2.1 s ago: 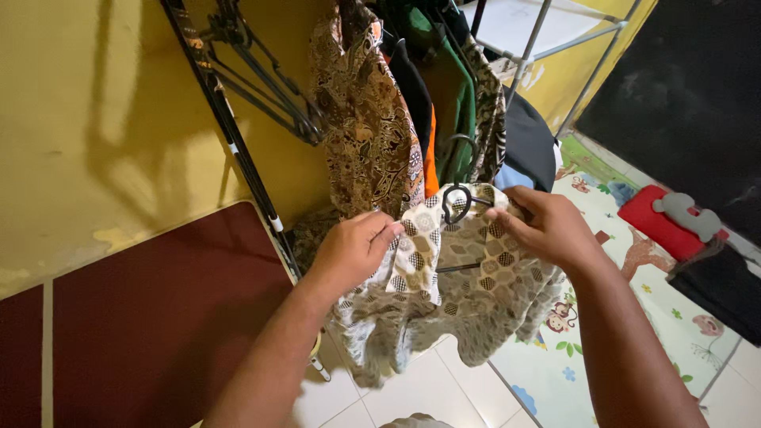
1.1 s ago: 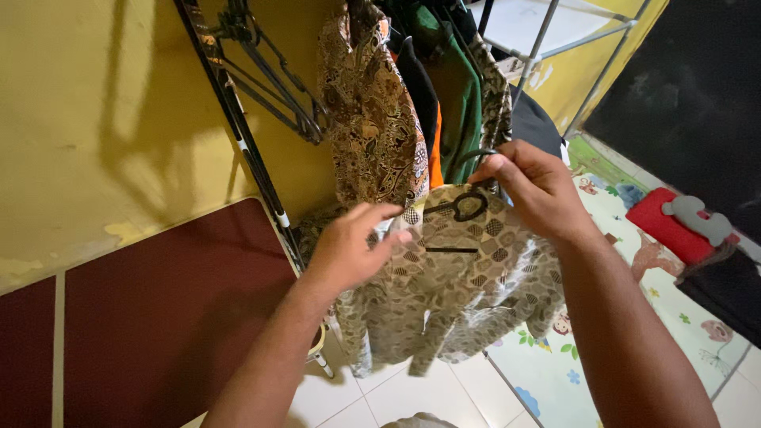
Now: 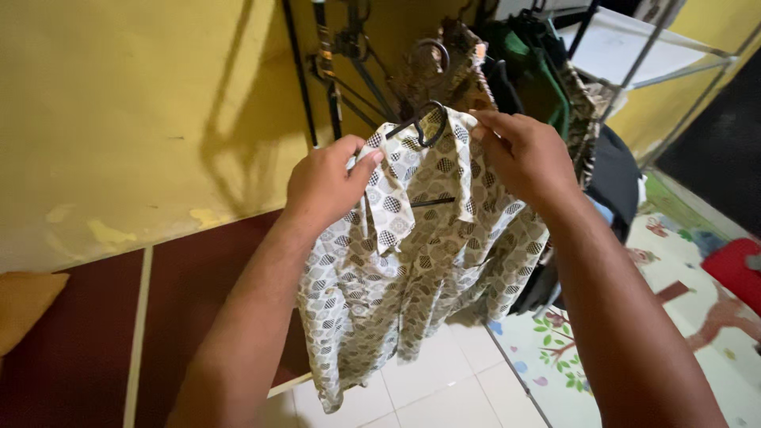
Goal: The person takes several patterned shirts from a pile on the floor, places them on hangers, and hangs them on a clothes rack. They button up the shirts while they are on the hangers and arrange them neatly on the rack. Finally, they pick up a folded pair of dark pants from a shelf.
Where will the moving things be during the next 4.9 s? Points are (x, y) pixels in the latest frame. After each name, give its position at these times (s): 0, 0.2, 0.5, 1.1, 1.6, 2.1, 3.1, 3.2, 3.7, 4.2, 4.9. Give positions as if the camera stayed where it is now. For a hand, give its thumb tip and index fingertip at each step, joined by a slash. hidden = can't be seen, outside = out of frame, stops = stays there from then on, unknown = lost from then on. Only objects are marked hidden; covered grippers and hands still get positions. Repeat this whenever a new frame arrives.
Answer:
white shirt with rounded geometric pattern: (410, 256) (401, 242) (396, 220) (393, 189) (366, 198) (374, 207) (431, 266) (432, 265) (411, 259) (394, 257) (388, 269)
black plastic hanger: (428, 124) (418, 113) (399, 91) (365, 57) (345, 84) (381, 100) (446, 195) (442, 195) (394, 181) (384, 186) (388, 200)
bunch of empty black hangers: (363, 71) (363, 71) (363, 71) (363, 71) (363, 71) (363, 71) (367, 92) (368, 93) (367, 92) (365, 98) (372, 108)
left hand: (381, 156)/(364, 152) (371, 146)/(357, 145) (351, 122)/(337, 121) (320, 92)/(307, 88) (303, 104)/(290, 104) (333, 118)/(321, 111) (400, 152)/(397, 135) (399, 150)/(396, 139) (379, 159)/(379, 147) (365, 165)/(364, 151) (360, 224)/(350, 199)
right hand: (482, 138)/(478, 118) (469, 122)/(464, 102) (444, 97)/(447, 83) (416, 66)/(416, 47) (386, 93)/(389, 81) (415, 110)/(422, 102) (481, 204)/(483, 193) (477, 203)/(481, 192) (427, 191)/(429, 180) (420, 196)/(420, 185) (414, 211)/(425, 202)

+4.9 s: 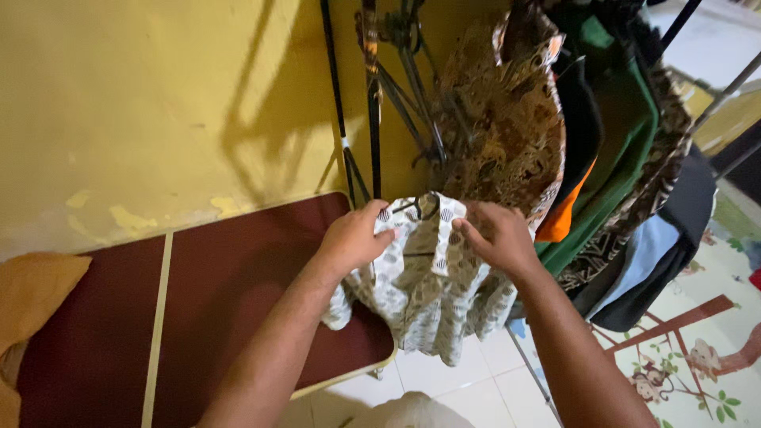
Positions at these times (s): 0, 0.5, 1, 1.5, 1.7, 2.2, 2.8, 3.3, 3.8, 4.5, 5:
white shirt with rounded geometric pattern: (422, 283) (439, 260) (442, 264) (444, 264) (442, 256) (431, 246) (422, 245) (427, 242) stops
black plastic hanger: (426, 207) (425, 202) (424, 206) (416, 204) (415, 189) stops
left hand: (394, 232)/(384, 203) (398, 225)/(387, 216) (396, 226)/(385, 215) (390, 229)/(380, 216) (378, 229)/(362, 205) (398, 286)/(395, 275) (396, 276)/(396, 278) (400, 275)/(404, 279) (414, 282)/(415, 279) stops
right hand: (455, 223)/(467, 212) (438, 286)/(452, 274) (406, 286)/(406, 267) (394, 280)/(399, 285) (397, 276)/(405, 278) (402, 256)/(403, 259) (428, 269)/(437, 264) (425, 284)/(426, 289) stops

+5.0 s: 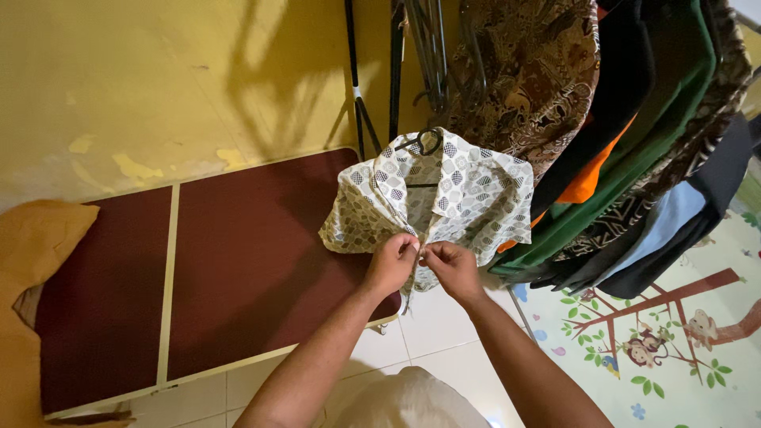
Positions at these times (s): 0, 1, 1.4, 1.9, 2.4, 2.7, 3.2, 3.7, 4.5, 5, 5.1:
left hand: (415, 246)/(416, 244) (411, 245)/(412, 240) (411, 244)/(404, 240) (419, 251)/(408, 242) (396, 207)/(381, 212) (394, 215)/(399, 220) (389, 214)/(398, 215) (389, 214)/(396, 218) (381, 212)/(383, 203) (387, 202)/(392, 189) (387, 200)/(389, 190)
right hand: (426, 253)/(422, 256) (419, 252)/(420, 252) (419, 254)/(419, 245) (428, 231)/(430, 237) (437, 228)/(430, 237) (421, 234)/(426, 230) (439, 225)/(438, 229) (446, 228)/(437, 228) (442, 230)/(432, 236) (440, 229)/(450, 217) (443, 226)/(456, 217)

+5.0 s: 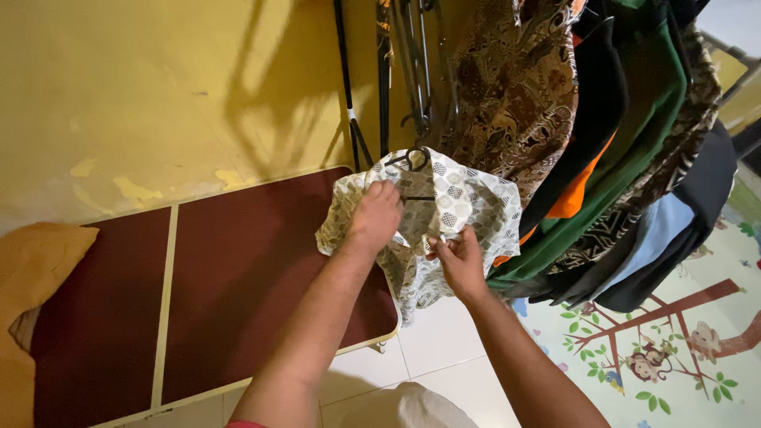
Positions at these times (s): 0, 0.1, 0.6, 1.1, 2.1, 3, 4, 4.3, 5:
left hand: (384, 216)/(389, 203) (384, 214)/(385, 205) (402, 201)/(402, 203) (412, 204)/(412, 207) (411, 208)/(412, 208) (419, 212)/(415, 206) (404, 206)/(406, 209) stops
right hand: (437, 241)/(447, 228) (440, 238)/(453, 228) (442, 230)/(435, 239) (431, 224)/(425, 223) (423, 221)/(421, 211) (425, 219)/(427, 214) (420, 221)/(417, 211) (418, 218)/(422, 207) (434, 206)/(432, 198)

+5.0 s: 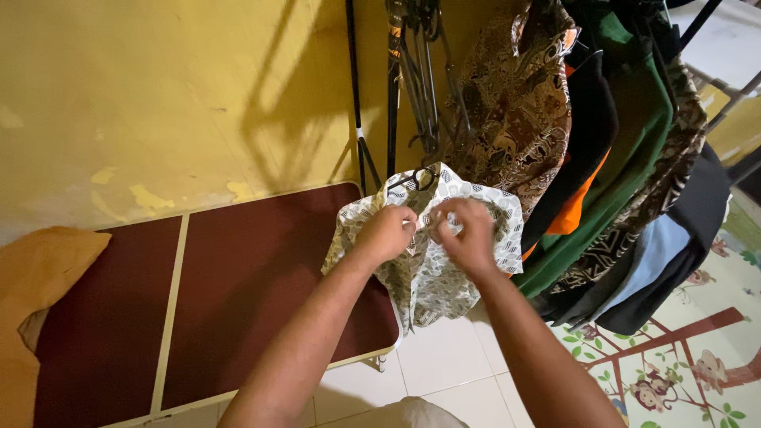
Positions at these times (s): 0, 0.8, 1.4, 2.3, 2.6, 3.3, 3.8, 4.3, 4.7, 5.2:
white shirt with rounded geometric pattern: (428, 243) (429, 243) (458, 256) (477, 291) (492, 340) outside outside (501, 380) (505, 297) (502, 212)
black plastic hanger: (422, 178) (430, 165) (461, 171) (486, 233) (501, 311) outside outside (605, 422) (579, 254) (539, 87)
left hand: (414, 225)/(415, 222) (366, 191)/(358, 165) (396, 187)/(399, 171) (428, 234)/(430, 219) (448, 308)/(448, 289) outside outside (474, 351)/(463, 306) (468, 251)/(457, 211) (488, 190)/(475, 153)
right hand: (441, 220)/(439, 213) (471, 187)/(471, 175) (502, 189)/(511, 191) (526, 261)/(530, 251) (549, 342)/(551, 327) outside outside outside (632, 324)/(644, 310) (588, 154)/(595, 147)

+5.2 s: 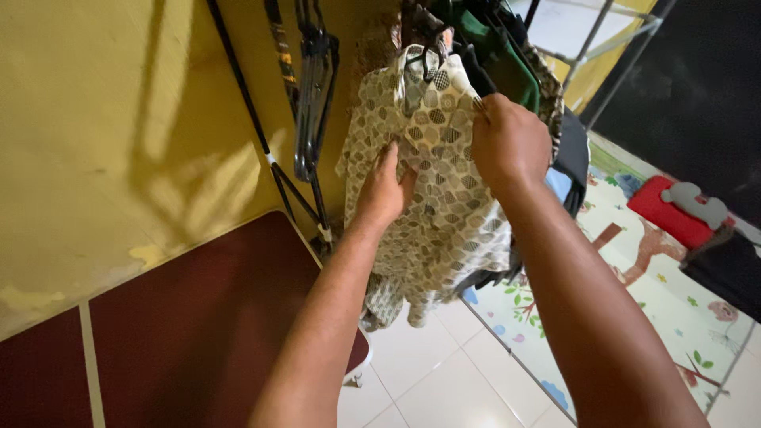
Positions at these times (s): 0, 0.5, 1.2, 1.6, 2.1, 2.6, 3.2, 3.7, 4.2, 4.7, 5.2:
white shirt with rounded geometric pattern: (428, 190) (417, 157) (431, 149) (438, 141) (445, 171) stops
black plastic hanger: (429, 64) (415, 14) (445, 11) (441, 22) hidden hidden hidden hidden hidden hidden hidden
beige striped batik shirt: (380, 300) (380, 300) (380, 300) (380, 300) (380, 300) (380, 300) (374, 259) (371, 261) (376, 267) (384, 283) (388, 287)
left hand: (412, 169)/(391, 139) (405, 130)/(382, 89) (409, 126)/(386, 92) (408, 143)/(389, 108) (401, 250)/(389, 228) (412, 300)/(404, 291) (395, 303)/(383, 298) (382, 293)/(376, 291) (398, 302)/(397, 300) (375, 296)/(374, 300) (407, 308)/(402, 302)
right hand: (483, 115)/(486, 108) (451, 76)/(461, 77) (490, 59)/(491, 60) (487, 75)/(492, 41) (429, 269)/(425, 254) (418, 319)/(416, 303) (405, 313)/(404, 299) (404, 317)/(402, 304) (404, 311)/(409, 292) (416, 329)/(410, 318) (414, 305)/(409, 290)

